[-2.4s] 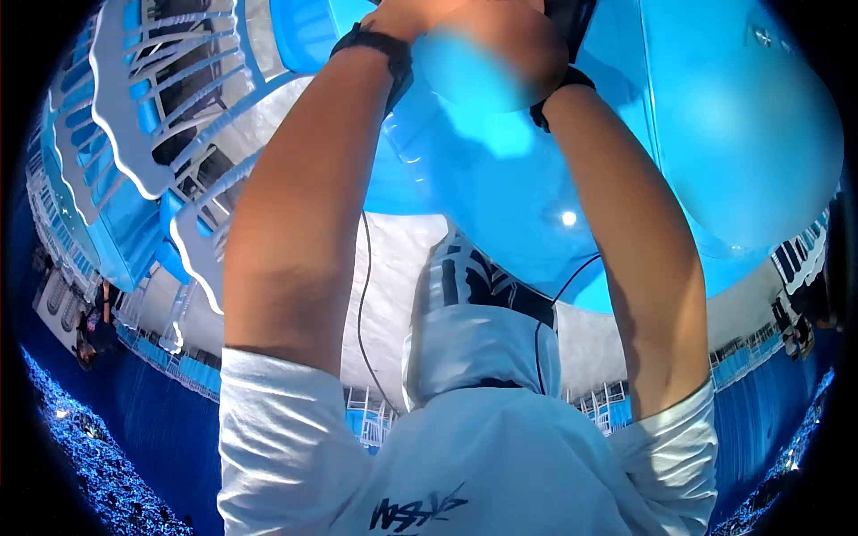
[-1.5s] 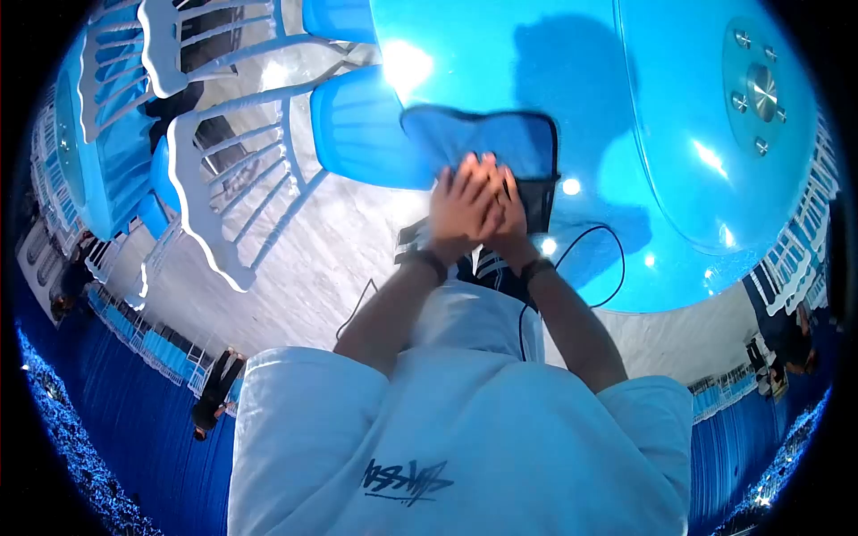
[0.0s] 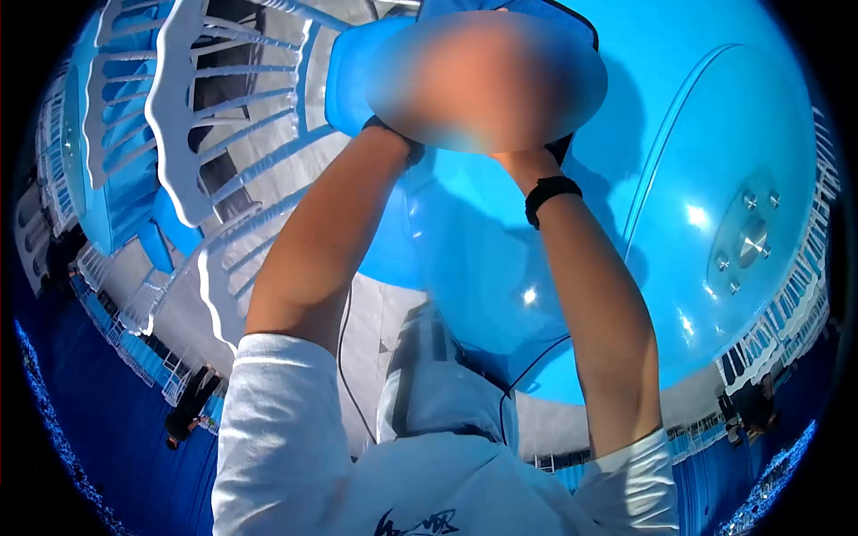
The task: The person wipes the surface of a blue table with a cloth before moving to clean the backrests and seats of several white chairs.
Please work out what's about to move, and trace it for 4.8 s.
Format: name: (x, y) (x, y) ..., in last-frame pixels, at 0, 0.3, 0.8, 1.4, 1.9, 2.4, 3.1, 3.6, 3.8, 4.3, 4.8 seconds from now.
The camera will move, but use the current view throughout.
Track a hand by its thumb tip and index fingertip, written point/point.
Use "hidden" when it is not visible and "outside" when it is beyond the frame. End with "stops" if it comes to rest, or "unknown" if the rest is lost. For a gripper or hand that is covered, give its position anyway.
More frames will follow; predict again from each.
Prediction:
blue and grey cloth: (516, 54) (518, 30) (507, 48) (617, 140) (602, 215) (581, 270) (626, 377) (681, 366) (706, 354) (738, 333) (761, 310)
left hand: (516, 88)/(535, 43) (524, 40)/outside outside (629, 133)/(651, 112) (618, 224)/(640, 203) (594, 264)/(621, 248) (626, 381)/(641, 369) (681, 376)/(692, 368) (705, 362)/(718, 354) (736, 341)/(748, 332) (760, 314)/(769, 303)
right hand: (460, 91)/(476, 42) (471, 52)/(486, 1) (519, 25)/outside (599, 130)/(644, 122) (577, 213)/(630, 218) (562, 269)/(605, 266) (612, 386)/(632, 380) (664, 372)/(685, 372) (692, 361)/(711, 359) (728, 341)/(742, 335) (750, 321)/(765, 310)

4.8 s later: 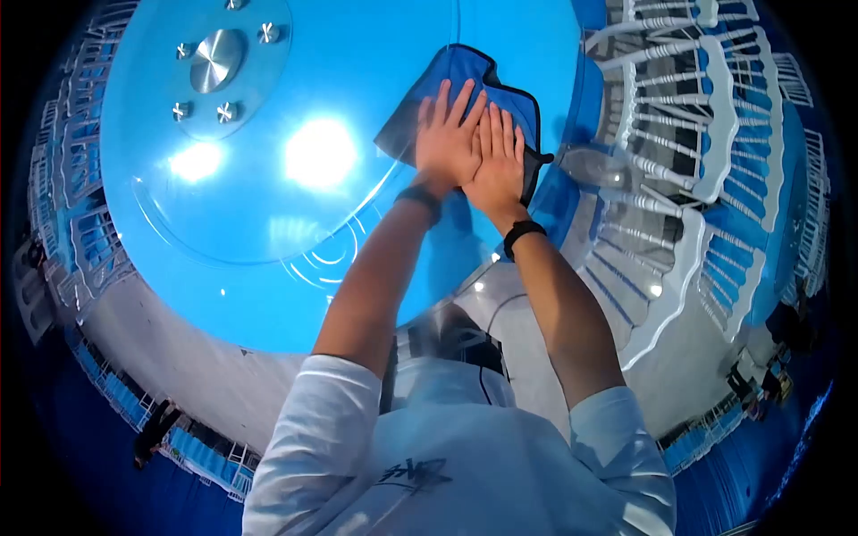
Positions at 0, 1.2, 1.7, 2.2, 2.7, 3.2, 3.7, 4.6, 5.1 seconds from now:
blue and grey cloth: (464, 118) (498, 34) outside outside outside (452, 36) outside (433, 244) (348, 335)
left hand: (480, 128)/(484, 94) (509, 56)/(505, 25) (483, 130)/(473, 92) (479, 132)/(469, 92) (483, 137)/(474, 95) (481, 141)/(471, 100) (483, 140)/(473, 94) (418, 296)/(427, 268) (349, 375)/(343, 349)
right hand: (456, 156)/(485, 111) (500, 67)/(513, 21) (484, 7)/outside outside outside (478, 64)/(453, 43) outside (414, 290)/(416, 261) (368, 357)/(351, 351)

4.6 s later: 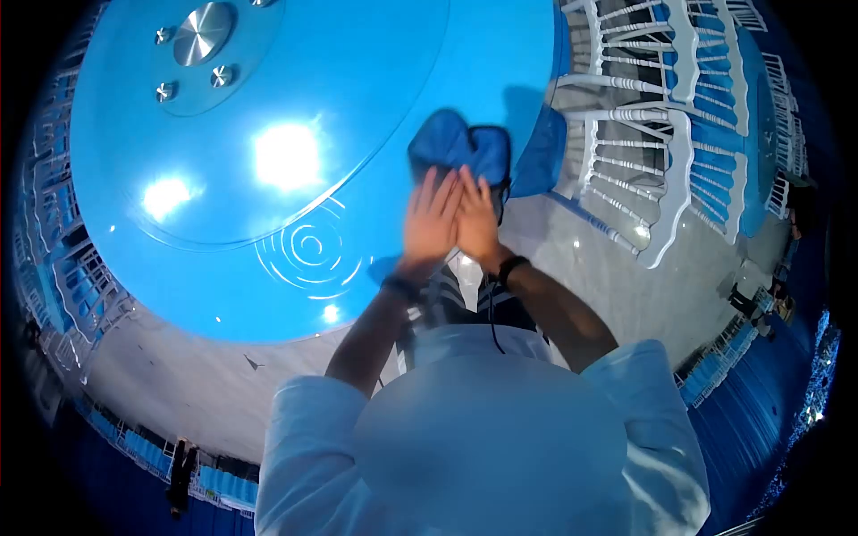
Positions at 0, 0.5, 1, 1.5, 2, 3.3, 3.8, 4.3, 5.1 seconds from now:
blue and grey cloth: (460, 161) (385, 281) (571, 233) (579, 306) (580, 360) (529, 384) (650, 356) (772, 275) (732, 210)
left hand: (455, 215)/(462, 181) (393, 327)/(383, 295) (393, 334)/(388, 308) (528, 386)/(554, 378) (586, 422)/(615, 416) (749, 480)/(750, 480) (691, 325)/(695, 304) (738, 261)/(739, 245) (741, 176)/(741, 177)
right hand: (446, 216)/(444, 185) (409, 303)/(389, 301) (592, 233)/(585, 240) (544, 370)/(543, 373) (573, 372)/(577, 375) (532, 383)/(524, 387) (661, 352)/(655, 349) (765, 281)/(765, 283) (732, 220)/(733, 220)

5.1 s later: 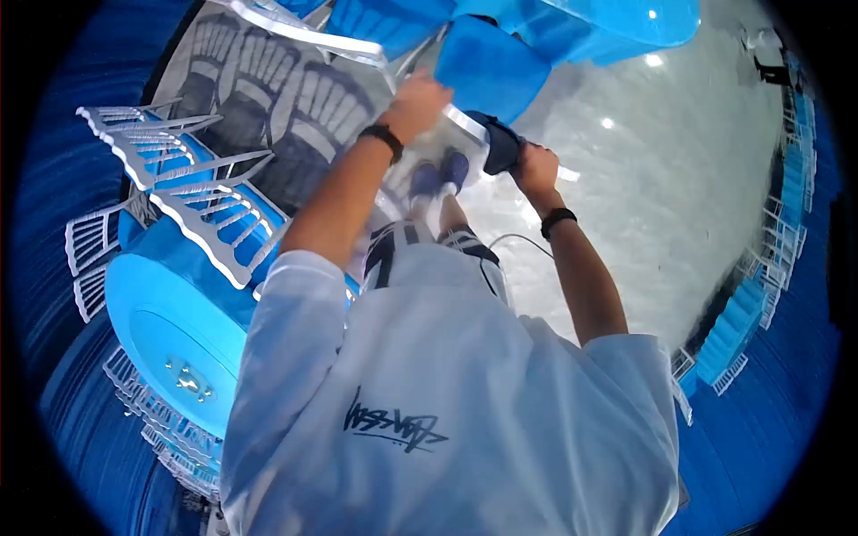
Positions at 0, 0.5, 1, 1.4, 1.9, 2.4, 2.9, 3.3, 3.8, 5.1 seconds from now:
blue and grey cloth: (499, 143) (509, 146) (521, 152) (475, 120) (445, 124) (513, 148) (468, 127) (408, 89) (418, 95) (522, 158)
left hand: (427, 106)/(439, 98) (431, 109)/(437, 105) (427, 111)/(433, 106) (432, 110)/(429, 108) (444, 108)/(436, 104) (436, 111)/(438, 102) (434, 105)/(455, 85) (359, 225)/(351, 196) (337, 214)/(331, 192) (390, 169)/(391, 160)
right hand: (514, 156)/(518, 150) (536, 165)/(528, 148) (546, 175)/(538, 164) (474, 143)/(472, 126) (450, 137)/(452, 127) (547, 175)/(545, 154) (482, 145)/(486, 115) (417, 98)/(422, 78) (436, 114)/(442, 84) (532, 164)/(532, 146)

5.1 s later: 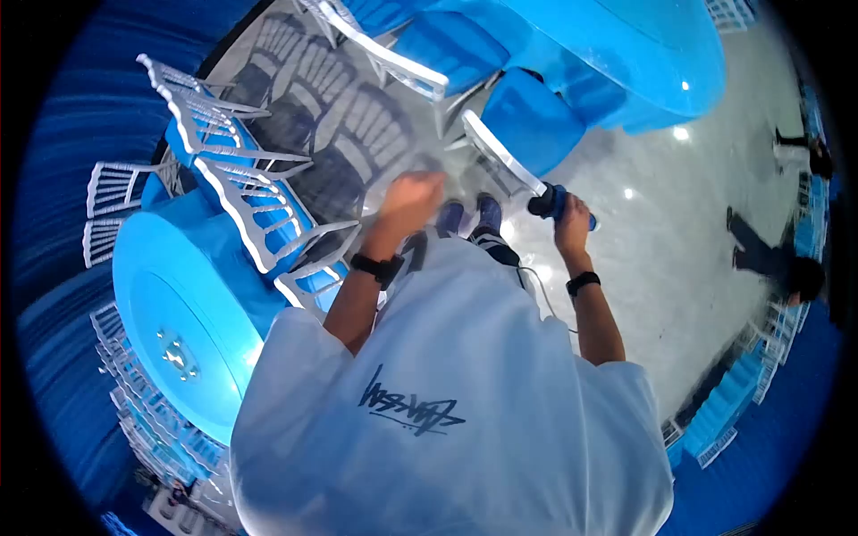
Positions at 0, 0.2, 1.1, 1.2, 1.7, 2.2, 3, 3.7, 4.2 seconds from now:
blue and grey cloth: (552, 204) (515, 176) (332, 184) (329, 225) (323, 302) (325, 289) (285, 277) (298, 276) (330, 292)
left hand: (441, 187)/(443, 180) (454, 179)/(458, 170) (355, 367)/(328, 368) (347, 358)/(318, 361) (294, 309)/(301, 305) (292, 302)/(308, 305) (285, 309)/(312, 309) (285, 308)/(315, 313) (287, 302)/(313, 315)
right hand: (560, 210)/(563, 194) (524, 187)/(526, 154) (353, 140)/(338, 150) (323, 192)/(319, 192) (322, 316)/(322, 304) (328, 319)/(329, 312) (301, 305)/(305, 302) (311, 308)/(311, 305) (329, 299)/(321, 294)

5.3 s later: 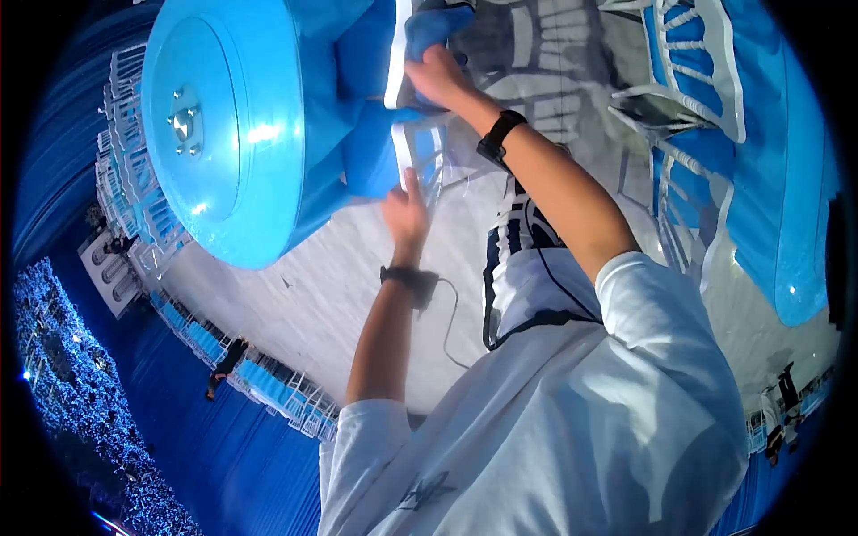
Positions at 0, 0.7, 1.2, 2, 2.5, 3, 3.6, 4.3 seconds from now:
blue and grey cloth: (436, 29) (435, 55) outside (438, 23) outside outside (433, 96) (437, 40)
left hand: (409, 169)/(417, 186) (393, 104)/(365, 89) outside outside outside outside outside outside
right hand: (401, 63)/(413, 64) (416, 78)/(423, 64) outside (412, 47)/(415, 38) outside outside (418, 112)/(428, 118) (420, 47)/(415, 35)

